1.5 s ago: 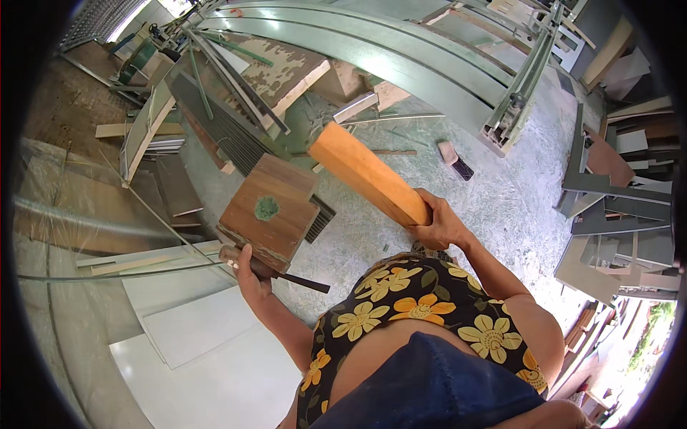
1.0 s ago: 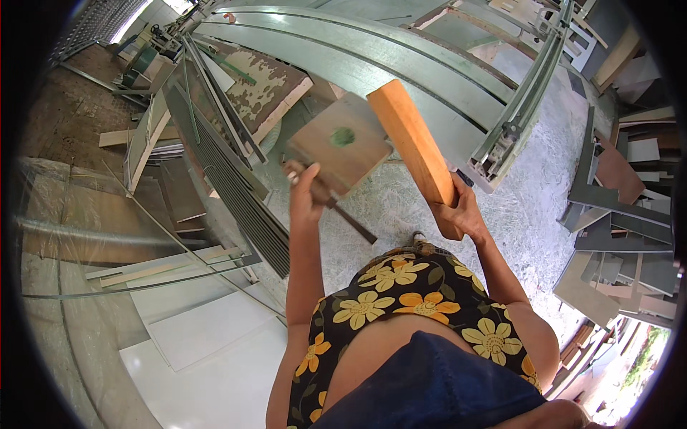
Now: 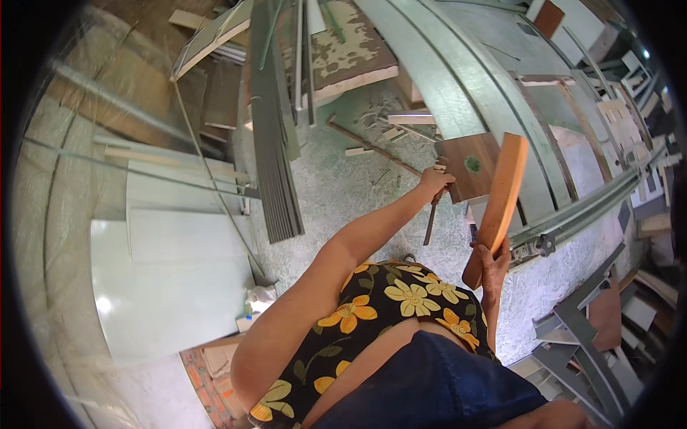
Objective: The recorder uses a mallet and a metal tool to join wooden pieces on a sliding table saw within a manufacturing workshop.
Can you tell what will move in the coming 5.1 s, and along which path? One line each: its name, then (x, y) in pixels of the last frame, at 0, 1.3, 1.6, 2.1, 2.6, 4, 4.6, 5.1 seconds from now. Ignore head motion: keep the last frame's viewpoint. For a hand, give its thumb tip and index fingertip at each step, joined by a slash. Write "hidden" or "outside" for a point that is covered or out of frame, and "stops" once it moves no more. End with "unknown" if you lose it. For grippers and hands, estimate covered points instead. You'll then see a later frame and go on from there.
long orange wooden mallet block: (500, 206) (466, 231) (466, 248) (465, 278) (473, 289) (575, 206) (519, 147) (518, 159)
metal chisel with wooden handle: (435, 204) hidden hidden (442, 206) (445, 204) (435, 200) (430, 199) (453, 166)
right hand: (479, 245)/(489, 231) (453, 292)/(470, 271) (443, 311)/(464, 290) (437, 324)/(460, 307) (443, 331)/(465, 317) (568, 248)/(567, 224) (512, 156)/(509, 158) (505, 165)/(516, 177)

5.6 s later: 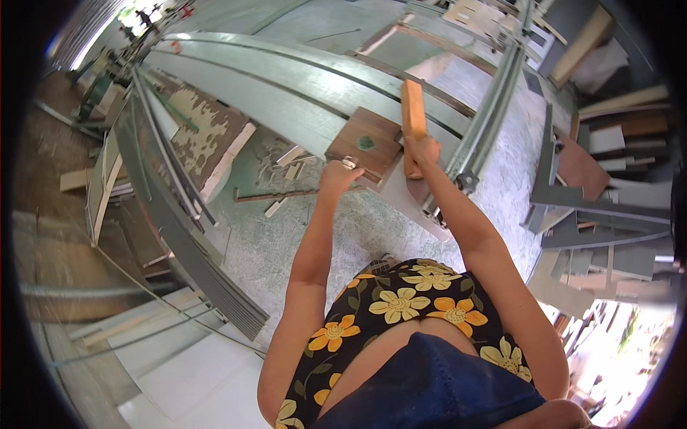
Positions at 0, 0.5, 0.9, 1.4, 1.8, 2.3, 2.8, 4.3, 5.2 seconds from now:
metal chisel with wooden handle: (349, 165) (364, 119) (378, 117) (384, 123) (384, 123) hidden hidden hidden hidden
left hand: (363, 173)/(347, 178) (368, 128)/(354, 116) (376, 125)/(364, 110) (388, 116)/(356, 93) (545, 141)/(537, 119) (545, 131)/(540, 123) (557, 92)/(557, 96) (541, 34)/(538, 37) (528, 38)/(525, 41)
right hand: (406, 138)/(422, 145) (372, 159)/(390, 124) (456, 198)/(461, 162) (563, 239)/(567, 228) (550, 229)/(552, 223) (560, 192)/(563, 193) (585, 196)/(584, 204) (563, 43)/(566, 47) (515, 8)/(516, 9)

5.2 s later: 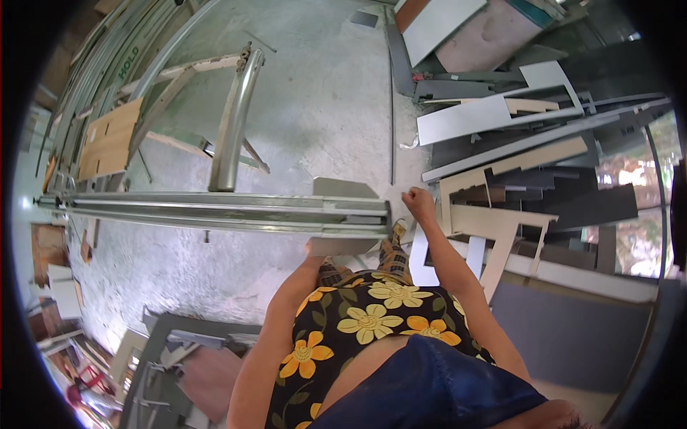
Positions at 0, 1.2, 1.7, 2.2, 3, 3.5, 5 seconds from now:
left hand: (331, 257)/(326, 253) (378, 51)/(373, 59) outside outside outside outside outside
right hand: (404, 194)/(411, 200) (400, 48)/(407, 52) outside outside outside outside outside

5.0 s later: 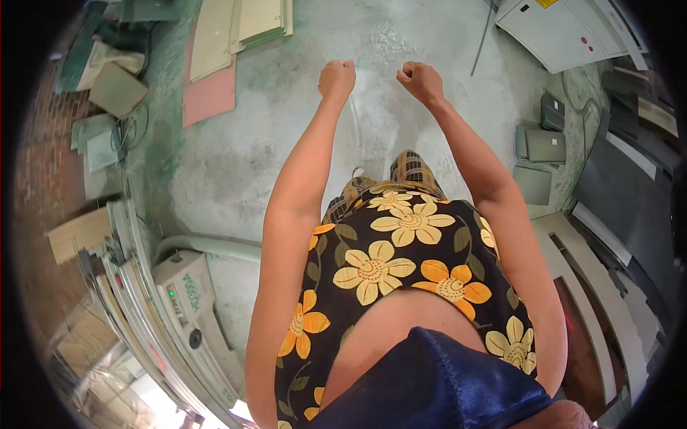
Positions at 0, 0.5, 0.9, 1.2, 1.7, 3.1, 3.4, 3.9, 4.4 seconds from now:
left hand: (353, 66)/(349, 73) outside outside outside outside outside outside outside outside
right hand: (402, 77)/(407, 82) outside outside outside outside outside outside outside outside

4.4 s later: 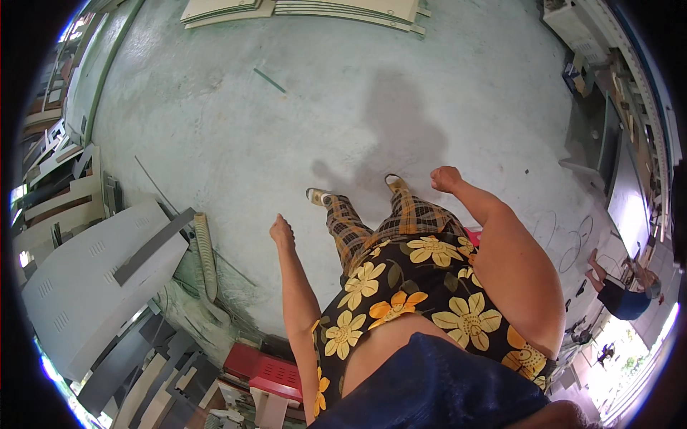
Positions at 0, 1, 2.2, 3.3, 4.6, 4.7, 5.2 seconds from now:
red plastic stool: (473, 236) (511, 265) (513, 245) (426, 79) (188, 20) (175, 22) (133, 36)
left hand: (277, 212)/(283, 223) (401, 264)/(405, 271) (453, 240)/(449, 247) (287, 234)/(294, 237) (144, 163)/(146, 167) (137, 168)/(138, 169) (94, 144)/(95, 144)
right hand: (434, 183)/(437, 182) (512, 269)/(515, 262) (504, 262)/(505, 250) (451, 122)/(445, 111) (170, 42)/(176, 36) (156, 46)/(161, 42) (115, 55)/(119, 56)

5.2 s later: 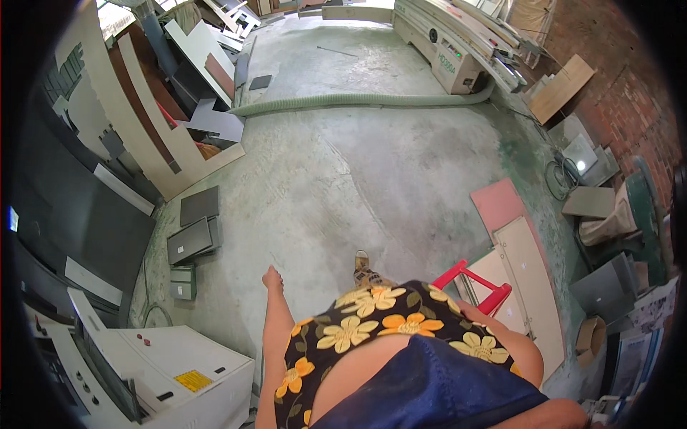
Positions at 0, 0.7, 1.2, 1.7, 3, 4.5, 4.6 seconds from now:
red plastic stool: (470, 292) (397, 128) (384, 83) (335, 35) (313, 21) (283, 8) (281, 9)
left hand: (270, 267)/(274, 275) (251, 194)/(254, 195) (257, 114)/(259, 116) (254, 99)/(255, 99) (246, 51)/(247, 51) (235, 23)/(236, 23) (236, 22)/(237, 22)
right hand: (453, 310)/(449, 309) (384, 144)/(391, 140) (375, 89)/(380, 93) (331, 35)/(331, 44) (305, 27)/(311, 28) (276, 12)/(279, 13) (274, 12)/(278, 13)

